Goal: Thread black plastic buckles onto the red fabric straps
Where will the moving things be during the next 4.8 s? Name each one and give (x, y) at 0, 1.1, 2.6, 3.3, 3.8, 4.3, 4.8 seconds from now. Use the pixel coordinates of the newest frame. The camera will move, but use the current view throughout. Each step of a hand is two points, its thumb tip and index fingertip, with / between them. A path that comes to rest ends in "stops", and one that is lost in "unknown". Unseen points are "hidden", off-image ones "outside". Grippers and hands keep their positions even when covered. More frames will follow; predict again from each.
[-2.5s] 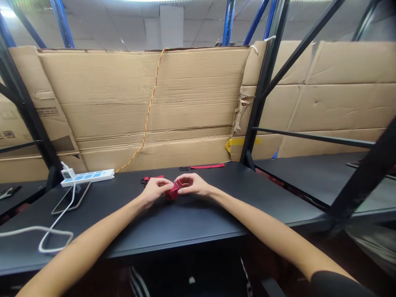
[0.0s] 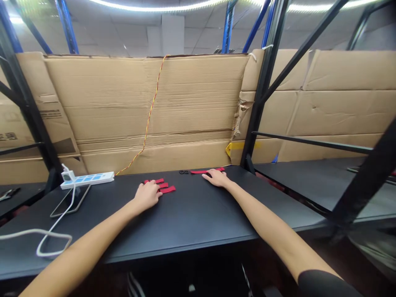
red fabric strap: (207, 172) (174, 196) (153, 200) (156, 199) (170, 195) (167, 191) (167, 190)
black plastic buckle: (186, 172) (187, 182) (177, 194) (176, 193) (173, 191) stops
left hand: (162, 193)/(161, 195) (176, 202)/(170, 207) (176, 194)/(176, 192) (175, 192)/(174, 193) (177, 195)/(171, 193) (176, 198)/(175, 190) (174, 195)/(171, 190)
right hand: (203, 175)/(206, 174) (186, 183)/(187, 183) (178, 195)/(174, 190) (176, 195)/(173, 193) (175, 195)/(171, 194) (177, 194)/(177, 188) (178, 190)/(182, 185)

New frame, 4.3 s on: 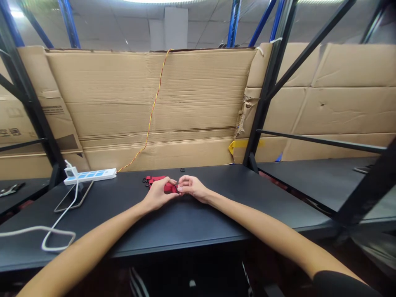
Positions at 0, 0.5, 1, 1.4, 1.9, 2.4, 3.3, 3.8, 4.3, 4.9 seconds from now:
red fabric strap: (170, 188) (170, 187) (171, 187) (179, 194) (187, 198) (176, 198) (177, 201) (176, 186) (177, 186) (179, 193)
black plastic buckle: (175, 188) (174, 186) (175, 186) (190, 186) (201, 194) hidden hidden hidden hidden hidden
black plastic buckle: (183, 170) (183, 170) (183, 170) (183, 170) (182, 175) (179, 181) (170, 195) (171, 184) (172, 186) (177, 193)
left hand: (179, 195)/(177, 187) (177, 192)/(174, 187) (178, 194)/(176, 185) (174, 194)/(175, 198) (178, 198)/(179, 197) (174, 195)/(174, 198) (170, 199)/(172, 194) (173, 185)/(172, 186) (175, 187)/(173, 186) (175, 193)/(176, 193)
right hand: (179, 192)/(179, 185) (181, 187)/(184, 182) (181, 188)/(184, 183) (194, 181)/(192, 179) (179, 180)/(181, 179) (177, 200)/(175, 198) (180, 204)/(180, 199) (179, 187)/(180, 190) (180, 187)/(180, 189) (178, 191)/(176, 189)

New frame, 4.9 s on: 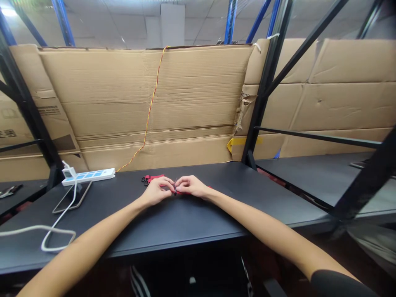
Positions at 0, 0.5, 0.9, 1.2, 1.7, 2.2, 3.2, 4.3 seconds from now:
left hand: (173, 192)/(174, 191) (161, 179)/(161, 179) (174, 184)/(176, 182) (176, 186)/(174, 185) (176, 186)/(175, 186) (175, 184)/(171, 182) (177, 187)/(173, 186) (165, 197)/(165, 197)
right hand: (176, 190)/(175, 188) (192, 198)/(189, 189) (182, 188)/(178, 179) (180, 193)/(175, 185) (179, 195)/(175, 184) (179, 181)/(174, 182) (177, 185)/(175, 187) (182, 188)/(181, 189)

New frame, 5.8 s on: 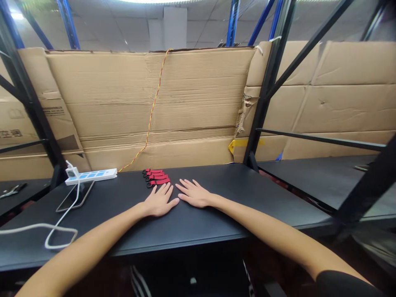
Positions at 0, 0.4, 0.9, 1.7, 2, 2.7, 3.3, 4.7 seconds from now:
red fabric strap: (160, 181) (160, 181) (160, 181) (160, 181) (160, 181) (160, 181) (162, 180) (170, 186)

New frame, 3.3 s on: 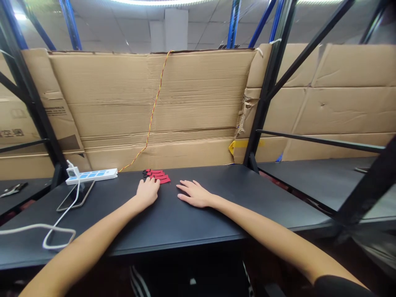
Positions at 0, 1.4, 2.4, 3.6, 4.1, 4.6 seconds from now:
red fabric strap: (162, 181) (171, 186) (170, 193) (206, 171) (208, 171) (215, 170)
left hand: (154, 189)/(159, 185) (168, 179)/(175, 176) (176, 199)/(177, 195) (175, 190)/(177, 188) (196, 175)/(196, 173) (168, 183)/(168, 178)
right hand: (179, 197)/(177, 187) (182, 191)/(180, 192) (185, 195)/(178, 198) (217, 171)/(213, 166) (208, 172)/(208, 173) (195, 176)/(193, 173)

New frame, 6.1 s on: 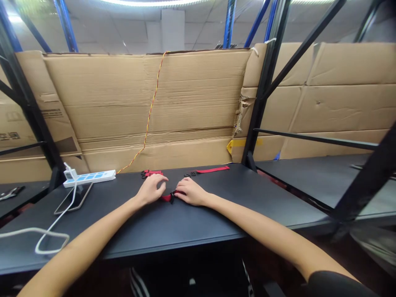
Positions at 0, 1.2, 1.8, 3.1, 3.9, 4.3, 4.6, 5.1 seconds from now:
red fabric strap: (166, 197) (208, 180) (208, 177) (216, 173) stops
red fabric strap: (153, 175) (153, 175) (153, 175) (160, 184) (167, 190) (166, 192) stops
left hand: (164, 186)/(169, 183) (181, 191)/(181, 188) (197, 181)/(195, 181) (151, 189)/(155, 186) (153, 185)/(162, 177) (159, 189)/(160, 185) (162, 196)/(165, 193) (149, 193)/(153, 190)
right hand: (176, 195)/(177, 196) (221, 172)/(215, 173) (215, 176)/(221, 179) (190, 181)/(190, 180) (173, 196)/(172, 197) (173, 196)/(170, 195) (174, 196)/(175, 197) (183, 199)/(185, 200)

